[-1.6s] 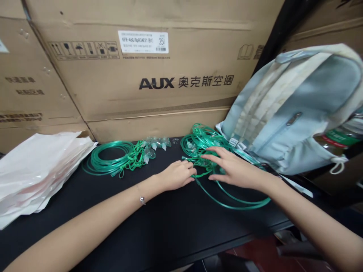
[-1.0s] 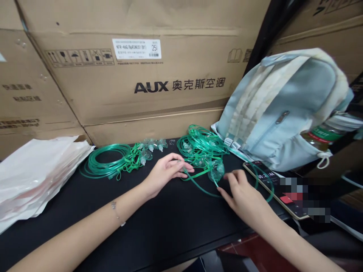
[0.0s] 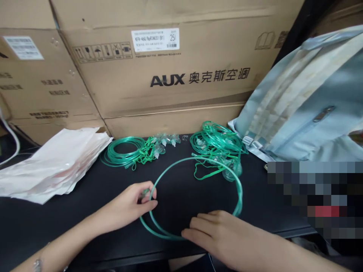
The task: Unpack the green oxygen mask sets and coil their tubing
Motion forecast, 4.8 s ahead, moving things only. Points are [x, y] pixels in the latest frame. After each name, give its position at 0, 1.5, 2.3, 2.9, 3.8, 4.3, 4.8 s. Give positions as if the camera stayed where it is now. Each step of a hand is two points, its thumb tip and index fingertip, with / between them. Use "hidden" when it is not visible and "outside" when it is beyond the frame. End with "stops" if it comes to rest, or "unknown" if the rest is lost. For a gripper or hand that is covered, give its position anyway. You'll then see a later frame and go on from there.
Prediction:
green oxygen tubing: [193, 198] [189, 193] [202, 214] [198, 216] [178, 215] [184, 216] [183, 217]
left hand: [161, 202]/[154, 202] [148, 183]/[158, 169] [185, 265]/outside [196, 253]/[209, 239] [168, 161]/[171, 153] [145, 193]/[147, 175] [134, 189]/[132, 192]
right hand: [199, 239]/[183, 232] [226, 178]/[217, 176] [252, 118]/[252, 125] [240, 151]/[236, 144] [169, 144]/[162, 139] [193, 187]/[186, 183] [182, 170]/[168, 169]

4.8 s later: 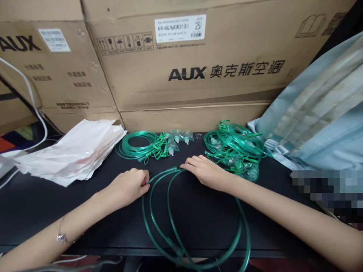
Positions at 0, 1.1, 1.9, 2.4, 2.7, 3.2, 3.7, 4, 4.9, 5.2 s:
green oxygen tubing: [196, 218] [198, 213] [190, 189] [195, 191] [196, 189] [194, 205] [195, 205] [198, 207] [196, 191] [198, 192]
left hand: [147, 184]/[145, 186] [164, 187]/[163, 182] [155, 172]/[149, 172] [163, 173]/[165, 172] [162, 177]/[165, 172] [163, 175]/[166, 170] [166, 175]/[168, 172] [176, 182]/[175, 177] [166, 182]/[182, 189] [174, 187]/[184, 190]
right hand: [196, 169]/[181, 166] [182, 229]/[182, 217] [187, 225]/[180, 218] [174, 219]/[171, 213] [184, 216]/[176, 213] [194, 198]/[188, 195] [201, 197]/[202, 186] [208, 191]/[203, 182] [202, 188]/[195, 200] [198, 189]/[189, 192]

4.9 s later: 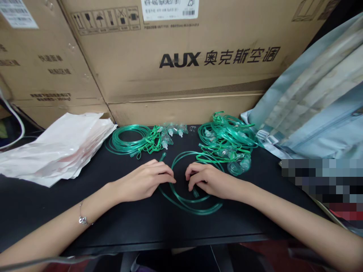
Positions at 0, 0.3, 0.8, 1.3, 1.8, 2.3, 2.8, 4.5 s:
green oxygen tubing: [190, 184] [192, 184] [183, 182] [181, 183] [184, 188] [184, 185] [179, 178] [127, 134]
left hand: [160, 177]/[176, 183] [168, 181]/[179, 183] [169, 191]/[169, 197] [168, 193]/[175, 189] [170, 170]/[173, 160] [166, 165]/[171, 164] [164, 163]/[168, 160] [123, 127]/[120, 127]
right hand: [197, 180]/[189, 193] [192, 182]/[183, 185] [192, 183]/[181, 176] [196, 171]/[189, 182] [187, 171]/[180, 174] [241, 247]/[230, 238] [178, 202]/[176, 192] [137, 137]/[133, 131]

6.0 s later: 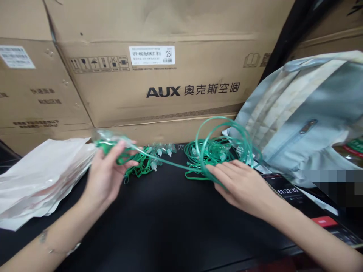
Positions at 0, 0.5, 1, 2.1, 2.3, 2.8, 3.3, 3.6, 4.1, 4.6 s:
green oxygen tubing: [222, 150] [238, 146] [238, 161] [192, 126] [170, 159] [191, 157] [188, 156] [214, 110] [195, 88] [173, 61]
clear oxygen mask with green strap: [112, 145] hidden hidden [15, 95] [86, 132] [158, 164] [174, 205] [178, 179] [176, 202] [173, 258]
clear oxygen mask with green strap: hidden hidden hidden [104, 150] [127, 195] [160, 197] [137, 180] [134, 159] [209, 144] [218, 141]
green oxygen tubing: hidden hidden hidden [248, 168] [247, 169] [234, 202] [231, 202] [239, 200] [254, 165] [256, 164]
right hand: [216, 176]/[207, 167] [271, 116]/[258, 109] [237, 154]/[222, 146] [241, 152]/[238, 152] [238, 137]/[240, 134] [196, 153]/[191, 136] [185, 139]/[184, 141] [234, 85]/[229, 96] unknown

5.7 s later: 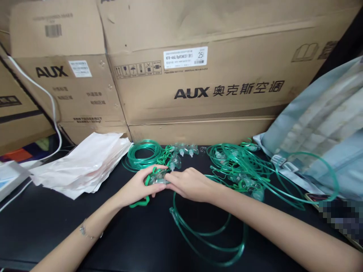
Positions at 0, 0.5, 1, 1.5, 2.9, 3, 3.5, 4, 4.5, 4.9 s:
green oxygen tubing: [209, 227] [208, 219] [214, 236] [212, 229] [193, 212] [192, 213] [180, 212] [144, 152] stops
clear oxygen mask with green strap: [157, 179] [167, 192] [155, 185] [150, 187] [150, 187] [150, 187] [150, 187] [150, 187] [154, 183] [184, 197]
left hand: [166, 185]/[168, 173] [164, 187]/[165, 186] [162, 191]/[160, 174] [174, 215]/[178, 217] [174, 184]/[174, 190] [178, 191]/[174, 190] [170, 178]/[173, 179] [145, 144]/[140, 144] [155, 183]/[148, 173] [189, 208]/[188, 194]
right hand: [167, 187]/[170, 183] [195, 191]/[187, 188] [193, 202]/[182, 190] [198, 193]/[191, 199] [201, 232]/[190, 236] [203, 235]/[192, 235] [217, 173]/[210, 171] [217, 184]/[208, 186] [209, 181]/[205, 181] [185, 201]/[188, 198]

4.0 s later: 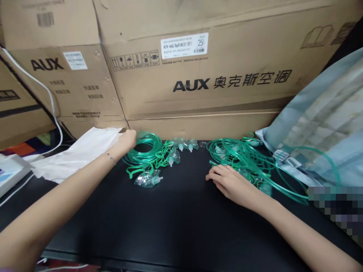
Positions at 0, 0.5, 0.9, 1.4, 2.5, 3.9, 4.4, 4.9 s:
clear oxygen mask with green strap: [147, 180] [150, 176] [180, 190] [183, 187] [177, 188] [171, 183] [177, 190] [177, 194]
left hand: [144, 139]/[139, 138] [153, 176]/[147, 167] [186, 201]/[186, 187] [187, 193]/[189, 185] [184, 186]/[183, 190] [181, 188]/[176, 186] [179, 198]/[178, 191] [179, 202]/[179, 195]
right hand: [215, 179]/[206, 181] [207, 176]/[203, 175] [182, 194]/[185, 192] [193, 179]/[190, 182] [185, 183]/[184, 178] [185, 187]/[179, 181] [187, 186]/[181, 184] [192, 186]/[198, 194]

